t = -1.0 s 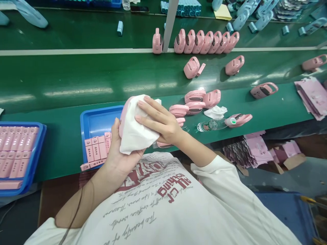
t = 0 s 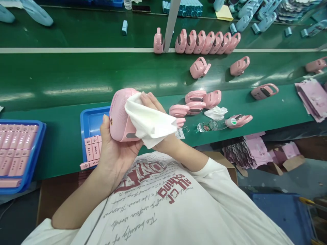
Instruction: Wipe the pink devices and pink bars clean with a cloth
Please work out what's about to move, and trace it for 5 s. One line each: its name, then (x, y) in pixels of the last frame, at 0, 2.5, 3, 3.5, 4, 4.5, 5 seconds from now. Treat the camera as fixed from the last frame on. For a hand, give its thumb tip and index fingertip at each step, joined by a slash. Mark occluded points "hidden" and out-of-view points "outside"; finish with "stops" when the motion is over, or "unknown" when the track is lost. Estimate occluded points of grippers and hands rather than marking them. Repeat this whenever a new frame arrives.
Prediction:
white cloth: (151, 122) (150, 127) (159, 112) (156, 114) (154, 116) (137, 99) (154, 117)
pink device with handle: (123, 116) (129, 112) (120, 110) (102, 96) (104, 89) (118, 84) (118, 84)
pink bar: (146, 144) (146, 144) (146, 144) (147, 114) (147, 103) (127, 81) (127, 81)
left hand: (108, 114)/(130, 106) (113, 109)/(131, 107) (94, 105)/(124, 107) (119, 116)/(95, 96) (111, 98)/(100, 87) (101, 98)/(87, 93) (110, 148)/(105, 145)
right hand: (132, 132)/(131, 110) (137, 128)/(133, 107) (160, 112)/(156, 113) unknown

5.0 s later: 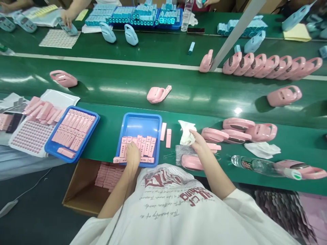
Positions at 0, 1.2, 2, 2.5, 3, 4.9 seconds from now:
white cloth: (186, 133) (158, 144) (177, 159) (197, 147) (189, 144) (186, 155)
pink bar: (129, 143) hidden hidden (174, 160) (179, 161) (178, 142)
right hand: (187, 130)/(187, 127) (172, 155)/(165, 147) (179, 177)/(169, 169) (214, 163)/(182, 155) (187, 156)/(178, 146) (190, 148)/(186, 146)

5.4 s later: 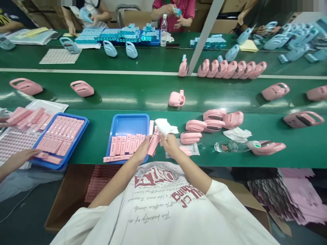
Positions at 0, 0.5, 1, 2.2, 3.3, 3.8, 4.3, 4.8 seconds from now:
white cloth: (166, 127) (184, 125) (151, 127) (174, 124) (167, 126) (161, 120) (167, 116) (158, 125)
pink bar: (154, 142) (151, 138) (147, 148) (151, 138) (169, 138) stops
pink bar: hidden hidden hidden hidden (113, 143) (136, 138) (148, 141) (151, 144)
left hand: (149, 134)/(156, 136) (154, 140)/(155, 139) (151, 132)/(157, 141) (149, 133)/(160, 136) (116, 144)/(114, 142) (132, 128)/(144, 134) (144, 132)/(155, 138) (136, 128)/(155, 135)
right hand: (157, 137)/(155, 136) (190, 119)/(186, 116) (162, 136)/(156, 131) (172, 132)/(165, 132) (167, 128)/(168, 127) (163, 118)/(159, 119) (174, 114)/(169, 109) (158, 134)/(152, 125)

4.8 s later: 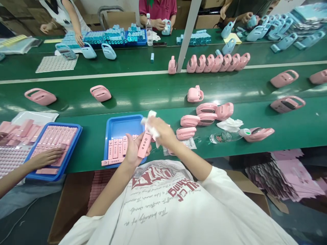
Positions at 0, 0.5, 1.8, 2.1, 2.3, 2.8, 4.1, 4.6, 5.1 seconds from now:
white cloth: (151, 125) (159, 125) (168, 131) (171, 133) (172, 135) (169, 137) (147, 135) (171, 125) (181, 135)
pink bar: (145, 144) (143, 138) (151, 136) (157, 129) stops
pink bar: (109, 162) (109, 162) (109, 162) (109, 162) (109, 162) (109, 161) (148, 157) (152, 144) (154, 143)
left hand: (129, 129)/(149, 134) (141, 131)/(150, 133) (149, 133)/(155, 135) (155, 135)/(155, 134) (133, 147)/(131, 143) (111, 163)/(107, 159) (138, 130)/(154, 136) (154, 149)/(153, 141) (163, 154)/(161, 151)
right hand: (152, 133)/(146, 125) (164, 121)/(157, 118) (174, 122)/(168, 126) (175, 125)/(171, 128) (176, 126)/(172, 128) (172, 127)/(169, 129) (151, 153)/(141, 149) (182, 119)/(175, 121) (189, 126)/(184, 127)

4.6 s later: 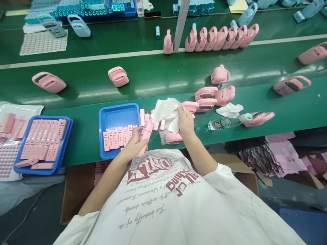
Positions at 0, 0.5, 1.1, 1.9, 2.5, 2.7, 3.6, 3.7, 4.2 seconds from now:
white cloth: (167, 113) (178, 123) (172, 126) (161, 136) (154, 129) (156, 120) (143, 114) (147, 116) (147, 118)
pink bar: (146, 135) (148, 134) (151, 131) (154, 135) (155, 136) (152, 133) stops
left hand: (149, 139)/(148, 131) (160, 143)/(159, 140) (144, 129)/(151, 130) (155, 139)/(154, 139) (156, 138)/(155, 135) (156, 133)/(153, 126) (142, 106)/(145, 110) (142, 104)/(146, 110) (144, 118)/(144, 118)
right hand: (178, 106)/(171, 108) (186, 113)/(181, 115) (177, 116)/(174, 116) (165, 128)/(158, 126) (150, 126)/(151, 127) (155, 119)/(156, 120) (156, 123)/(152, 110) (154, 125)/(148, 116) (149, 121)/(147, 118)

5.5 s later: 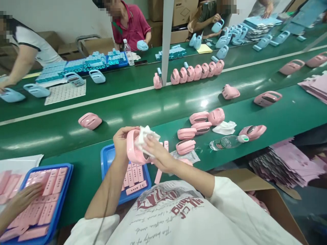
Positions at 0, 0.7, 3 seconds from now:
white cloth: (146, 140) hidden (148, 162)
pink device with handle: (137, 146) (144, 188) (146, 151)
left hand: (140, 132)/(134, 131) (142, 154)/(140, 150) (131, 149)/(147, 153)
right hand: (152, 158)/(141, 148) (163, 165)/(148, 160) (150, 181)/(139, 182)

